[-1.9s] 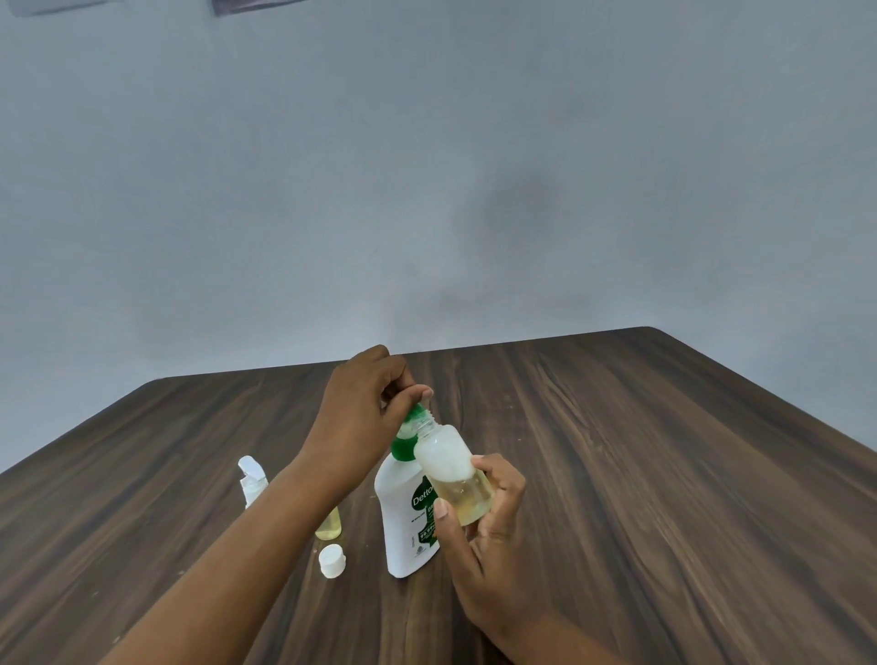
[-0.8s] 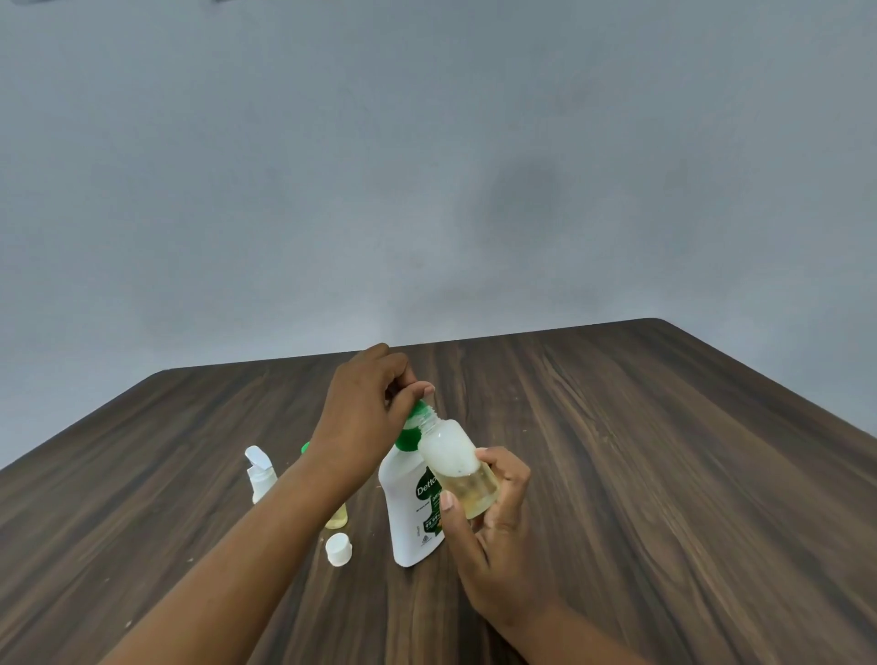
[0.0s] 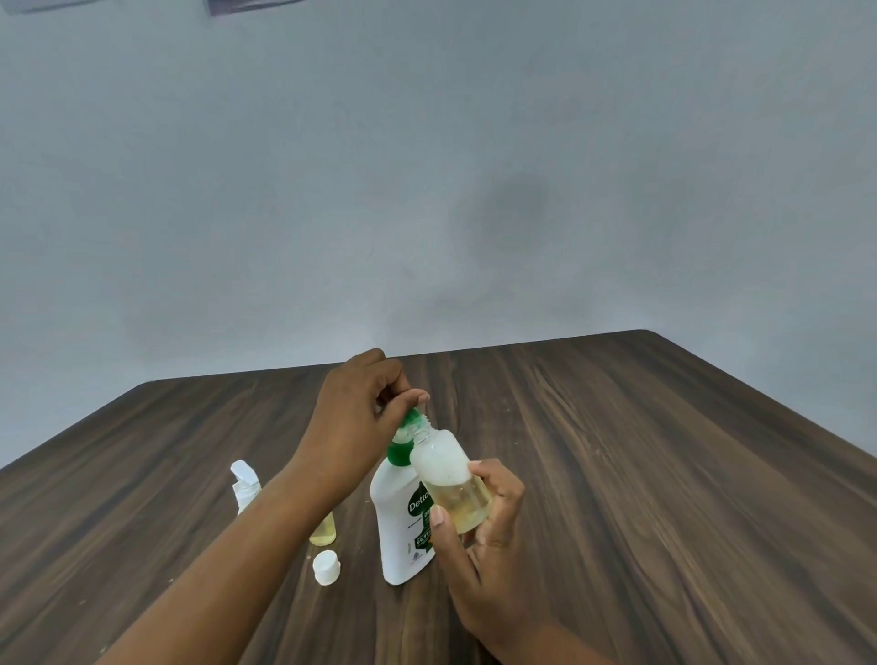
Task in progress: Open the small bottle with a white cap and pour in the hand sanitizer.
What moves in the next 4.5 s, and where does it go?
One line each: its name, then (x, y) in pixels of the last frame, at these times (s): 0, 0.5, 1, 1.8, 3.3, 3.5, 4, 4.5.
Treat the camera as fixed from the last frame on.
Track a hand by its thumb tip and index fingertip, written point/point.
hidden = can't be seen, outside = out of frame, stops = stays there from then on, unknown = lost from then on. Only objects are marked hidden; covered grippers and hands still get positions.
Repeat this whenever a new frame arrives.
white Dettol sanitizer bottle with green pump: (401, 516) (401, 516) (402, 517) (406, 517) (399, 488) stops
small clear bottle with foamy yellow liquid: (449, 477) (448, 479) (450, 480) (455, 479) (374, 596) stops
small white bottle cap: (326, 568) (326, 568) (326, 568) (326, 568) (309, 539) (280, 538) (340, 553) (342, 552)
left hand: (425, 389)/(405, 412) (425, 391)/(403, 413) (426, 393)/(404, 415) (426, 391)/(404, 408) (325, 545)/(310, 518) (299, 527)/(303, 506) (359, 556)/(342, 541) (356, 554)/(352, 539)
right hand: (434, 513)/(462, 468) (432, 515)/(461, 468) (433, 509)/(463, 467) (440, 510)/(471, 468) (362, 637)/(372, 560) (355, 644)/(372, 562) (347, 645)/(369, 562) (345, 646)/(369, 564)

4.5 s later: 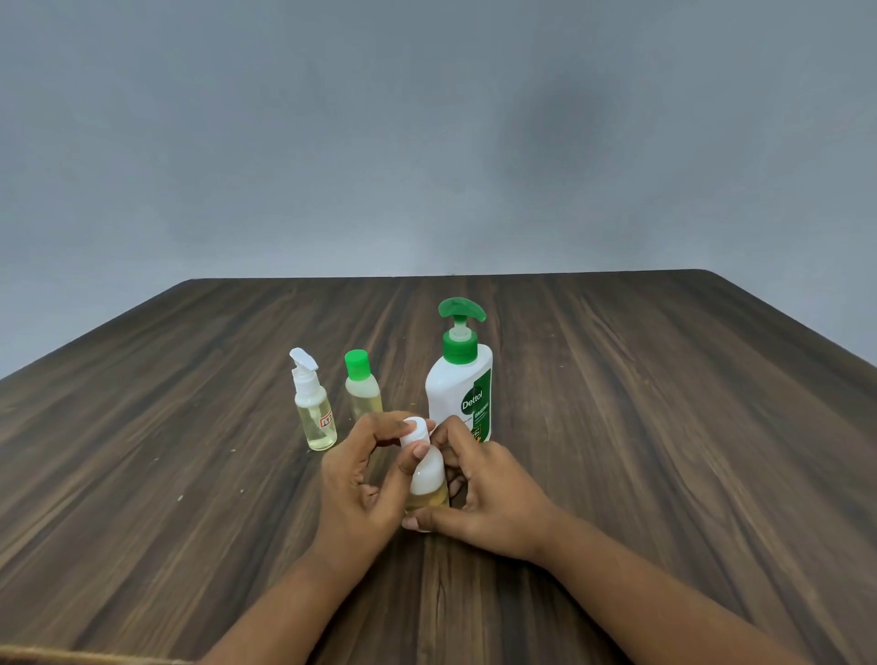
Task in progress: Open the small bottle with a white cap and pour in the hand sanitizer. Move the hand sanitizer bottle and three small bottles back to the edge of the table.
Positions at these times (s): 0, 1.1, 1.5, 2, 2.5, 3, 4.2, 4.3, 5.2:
small clear bottle with foamy yellow liquid: (426, 476) (417, 476) (420, 474) (417, 477) (420, 473) (418, 476) (534, 414) (531, 407) (530, 406)
small white bottle cap: (414, 431) (406, 432) (410, 430) (408, 438) (408, 435) (410, 441) (536, 379) stops
left hand: (420, 438)/(417, 425) (402, 432)/(394, 381) (407, 438)/(395, 385) (397, 430)/(396, 391) (402, 436)/(397, 393) (423, 446)/(393, 395) (447, 443)/(410, 415) (460, 445)/(416, 412) (458, 434)/(418, 391)
right hand: (402, 517)/(425, 452) (400, 511)/(423, 455) (402, 511)/(425, 455) (401, 512)/(424, 456) (401, 510)/(419, 455) (398, 515)/(423, 458) (517, 441)/(540, 413) (517, 435)/(539, 404) (470, 469)/(476, 435)

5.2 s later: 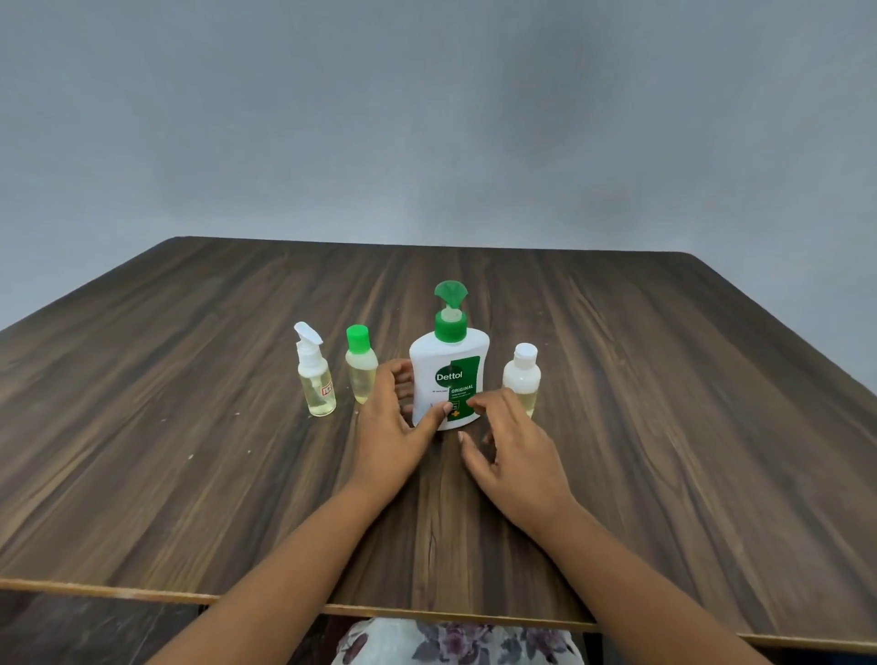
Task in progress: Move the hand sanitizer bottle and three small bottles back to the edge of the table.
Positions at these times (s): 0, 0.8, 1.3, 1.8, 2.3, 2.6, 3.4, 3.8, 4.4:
white Dettol sanitizer bottle with green pump: (449, 367) (450, 369) (451, 355) (445, 326) (418, 272) (408, 245) (409, 214) stops
left hand: (450, 404)/(415, 364) (443, 392)/(417, 344) (433, 353)/(446, 322) (431, 303)/(434, 298) (406, 267)/(411, 255) (397, 240)/(399, 229) (399, 215)/(395, 202) (400, 216)/(394, 200) (308, 350)/(337, 347)
right hand: (460, 435)/(467, 406) (462, 416)/(473, 389) (477, 344)/(460, 333) (460, 318)/(453, 322) (435, 264)/(430, 266) (421, 237)/(418, 237) (421, 210)/(423, 206) (419, 212)/(425, 204) (404, 339)/(385, 335)

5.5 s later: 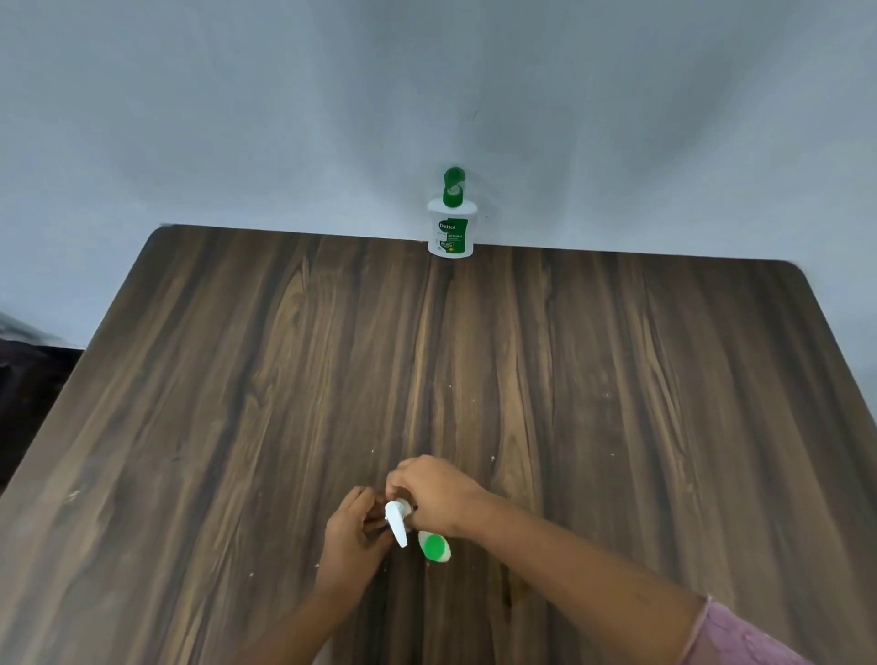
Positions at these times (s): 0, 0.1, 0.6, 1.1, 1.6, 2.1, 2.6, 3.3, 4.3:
small clear bottle with white pump: (397, 516) (401, 494) (458, 357) (494, 259) (503, 237) stops
small clear bottle with green cap: (434, 546) (434, 546) hidden hidden hidden hidden hidden (447, 543) (549, 267)
left hand: (394, 533)/(388, 520) (398, 512)/(393, 498) (452, 370)/(456, 349) (482, 279)/(483, 264) (500, 269)/(493, 236) (512, 272)/(497, 240) (390, 452)/(411, 415) (439, 559)/(437, 537) (528, 284)/(533, 260)
right hand: (403, 507)/(393, 493) (403, 485)/(395, 471) (458, 362)/(457, 346) (493, 263)/(500, 246) (499, 235)/(513, 230) (499, 229)/(517, 225) (497, 347)/(491, 331) (449, 563)/(448, 517) (543, 280)/(552, 264)

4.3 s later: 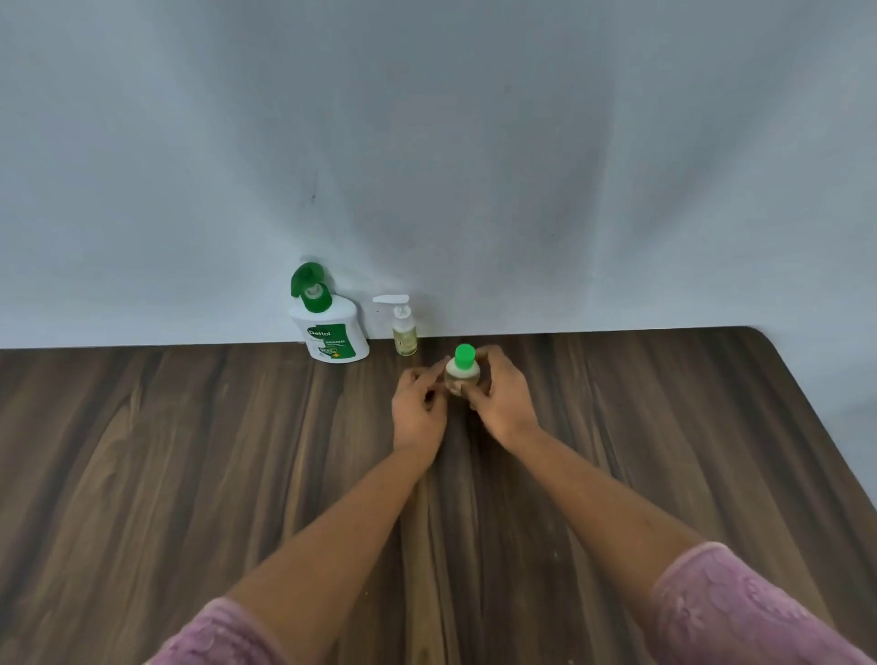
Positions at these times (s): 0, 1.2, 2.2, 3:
small clear bottle with foamy yellow liquid: hidden hidden outside (514, 416)
small white bottle cap: hidden hidden outside (518, 400)
small clear bottle with green cap: (462, 372) (454, 325) stops
left hand: (440, 392)/(444, 359) (461, 386)/(437, 345) outside (536, 499)/(494, 413)
right hand: (458, 387)/(467, 365) (473, 389)/(483, 358) outside (511, 435)/(518, 401)

